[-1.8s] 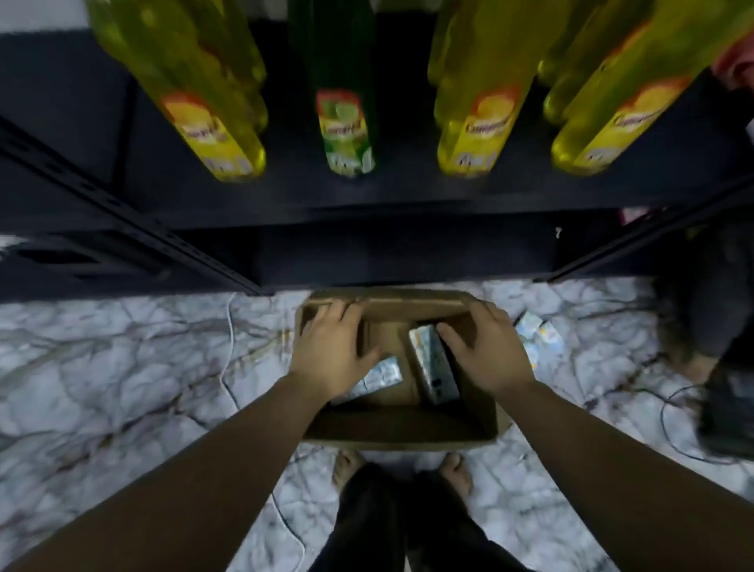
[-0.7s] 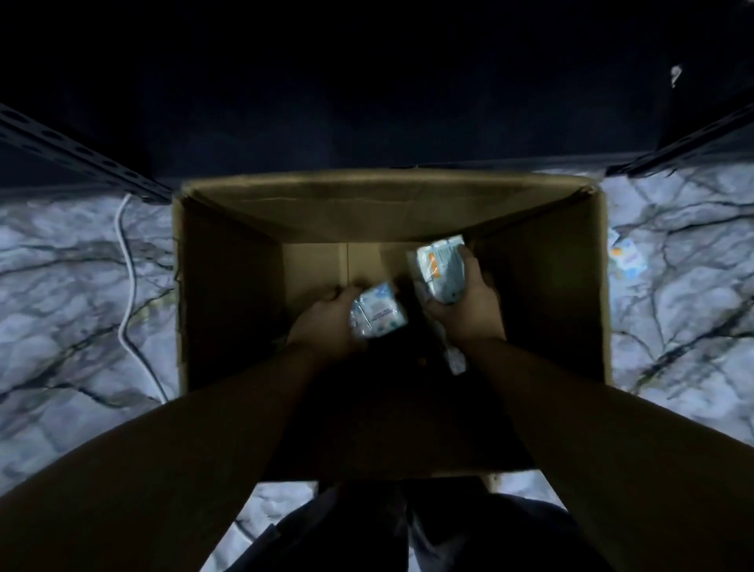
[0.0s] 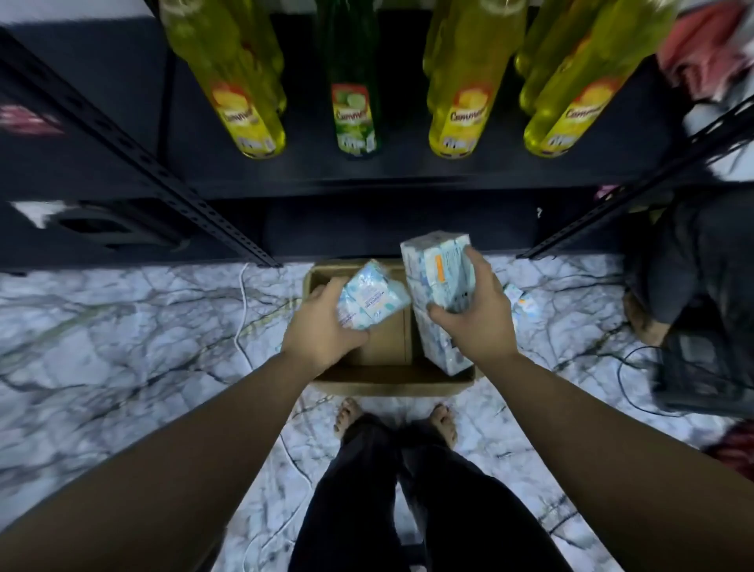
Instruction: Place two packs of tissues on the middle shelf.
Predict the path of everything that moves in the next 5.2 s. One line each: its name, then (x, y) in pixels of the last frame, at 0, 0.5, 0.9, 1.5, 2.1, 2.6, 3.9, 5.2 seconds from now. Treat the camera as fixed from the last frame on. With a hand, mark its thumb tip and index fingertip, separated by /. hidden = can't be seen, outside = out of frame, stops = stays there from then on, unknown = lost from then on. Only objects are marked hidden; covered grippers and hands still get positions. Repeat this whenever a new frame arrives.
blue tissue multipack: (368, 300) (366, 209) hidden hidden hidden hidden hidden hidden
blue tissue multipack: (438, 301) (541, 208) hidden hidden hidden hidden hidden hidden
left hand: (368, 335)/(355, 288) (379, 260)/(338, 153) unknown
right hand: (432, 305)/(468, 249) (513, 224)/(609, 83) unknown

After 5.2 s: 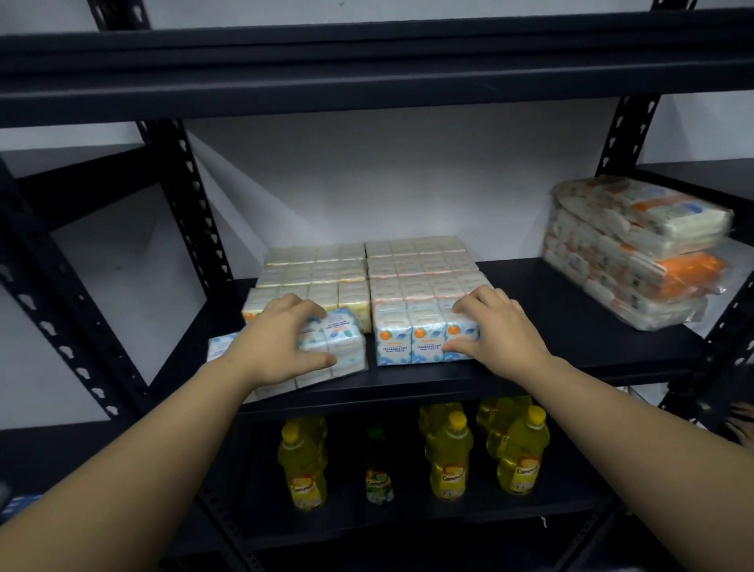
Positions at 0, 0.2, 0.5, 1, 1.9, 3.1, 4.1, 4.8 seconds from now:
blue tissue multipack: (289, 354) (291, 356) (286, 357) (283, 362) (307, 341) (318, 339) (391, 333) (376, 337)
blue tissue multipack: (438, 330) (436, 334) (441, 329) (441, 329) (441, 329) (444, 328) (518, 321) (520, 320)
yellow tissue multipack: (309, 300) (309, 300) (309, 300) (309, 300) (309, 300) (315, 297) (383, 292) (373, 295)
pink tissue multipack: (430, 288) (430, 288) (430, 288) (430, 288) (430, 288) (431, 287) (496, 281) (496, 281)
left hand: (334, 358)/(325, 316) (317, 355)/(309, 310) (299, 361)/(292, 312) (281, 361)/(282, 329) (290, 347)/(290, 303) (299, 347)/(276, 287) (379, 341)/(340, 281) (317, 278)/(286, 250)
right hand: (442, 345)/(452, 308) (423, 345)/(435, 306) (343, 345)/(356, 317) (326, 368)/(339, 331) (357, 348)/(381, 293) (346, 345)/(380, 284) (425, 335)/(445, 278) (386, 336)/(407, 276)

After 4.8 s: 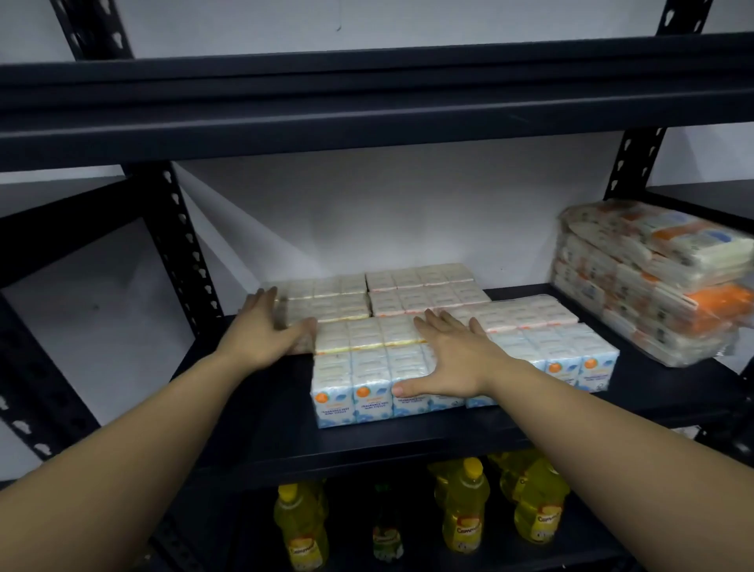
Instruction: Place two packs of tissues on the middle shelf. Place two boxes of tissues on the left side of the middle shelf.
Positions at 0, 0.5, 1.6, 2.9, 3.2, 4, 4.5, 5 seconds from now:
yellow tissue multipack: (318, 311) (318, 314) (370, 303) (376, 304) stops
pink tissue multipack: (428, 297) (430, 299) (474, 294) (490, 291) stops
yellow tissue multipack: (316, 287) (319, 287) (367, 283) stops
pink tissue multipack: (418, 276) (421, 277) (459, 273) (473, 271) stops
left hand: (316, 321)/(281, 288) (315, 313)/(275, 287) (364, 312)/(327, 277) (407, 328)/(386, 294) (440, 387)/(414, 320) (441, 377)/(414, 331) (444, 386)/(414, 334) outside/(402, 531)
right hand: (396, 388)/(415, 314) (394, 388)/(415, 315) (394, 386)/(415, 318) (420, 337)/(436, 300) (479, 387)/(478, 313) (482, 382)/(471, 321) (478, 391)/(477, 325) outside/(500, 547)

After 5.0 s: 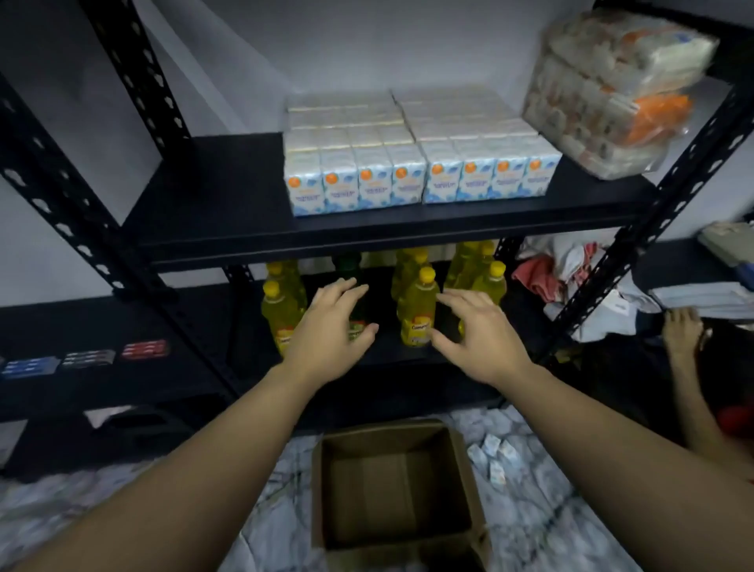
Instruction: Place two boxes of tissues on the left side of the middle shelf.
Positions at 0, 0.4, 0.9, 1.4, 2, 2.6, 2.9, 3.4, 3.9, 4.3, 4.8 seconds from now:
small blue tissue packet: (477, 455) (477, 455) (477, 455) (477, 455) (478, 457) (501, 458) (524, 435) (533, 382) (468, 307) (337, 247) (219, 205)
small blue tissue packet: (497, 473) (497, 473) (497, 473) (497, 473) (498, 471) (519, 463) (554, 439) (576, 372) (509, 291) (389, 233) (268, 193)
left hand: (375, 323)/(363, 283) (405, 407)/(394, 374) (508, 446)/(494, 423) (507, 459)/(492, 443) (481, 462)/(468, 448) (500, 458)/(496, 453) (524, 433)/(518, 428) (530, 380)/(524, 371) (465, 302)/(448, 297) (333, 242)/(320, 229) (213, 199)/(201, 186)
right hand: (430, 331)/(437, 294) (463, 412)/(472, 387) (545, 444)/(552, 430) (535, 461)/(540, 451) (498, 470)/(504, 462) (518, 460)/(524, 453) (556, 438)/(561, 437) (582, 379)/(586, 370) (511, 303)/(514, 288) (392, 247)/(394, 237) (273, 207)/(281, 192)

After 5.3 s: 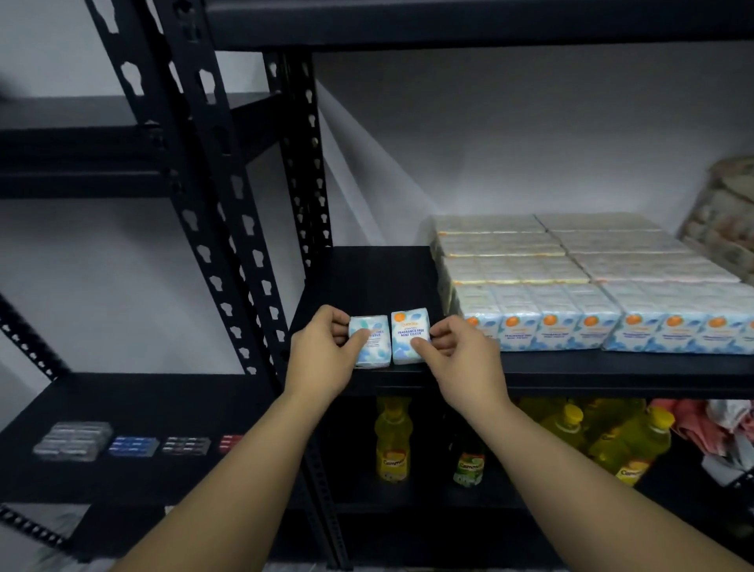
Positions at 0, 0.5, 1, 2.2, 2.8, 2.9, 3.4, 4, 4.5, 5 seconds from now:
small blue tissue packet: (370, 341) (373, 346) (364, 329) (360, 304) (361, 278) stops
small blue tissue packet: (410, 336) (408, 340) (406, 340) (391, 304) (389, 277) stops
left hand: (365, 329)/(351, 323) (395, 372)/(382, 329) (379, 337)/(365, 308) (359, 314)/(357, 304) (356, 287)/(360, 276) (356, 286)/(359, 274) (358, 285)/(359, 271) (385, 347)/(370, 325) (547, 471)/(528, 434) outside
right hand: (416, 339)/(431, 337) (403, 361)/(413, 331) (404, 360)/(412, 336) (392, 316)/(398, 301) (390, 288)/(394, 275) (391, 288)/(393, 276) (393, 288)/(393, 276) (404, 347)/(410, 321) (600, 475)/(594, 442) outside

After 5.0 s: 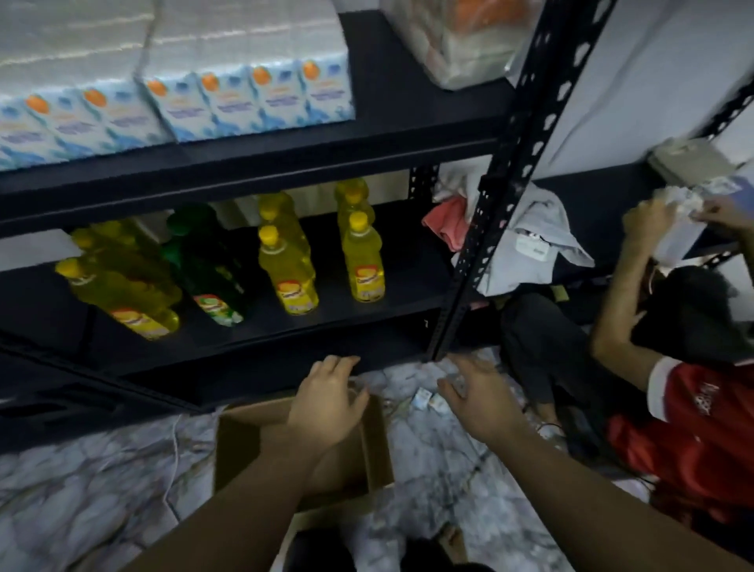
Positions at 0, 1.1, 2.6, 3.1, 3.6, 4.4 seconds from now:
small blue tissue packet: (422, 399) (425, 398) (404, 387) (279, 337) outside outside
small blue tissue packet: (439, 403) (443, 403) (449, 392) (343, 322) (49, 238) outside
left hand: (368, 384)/(356, 354) (426, 405)/(418, 397) (411, 393)/(399, 388) (288, 343)/(267, 333) outside outside
right hand: (439, 379)/(450, 353) (444, 405)/(451, 401) (448, 392)/(456, 401) (343, 330)/(347, 323) (26, 249)/(47, 233) outside

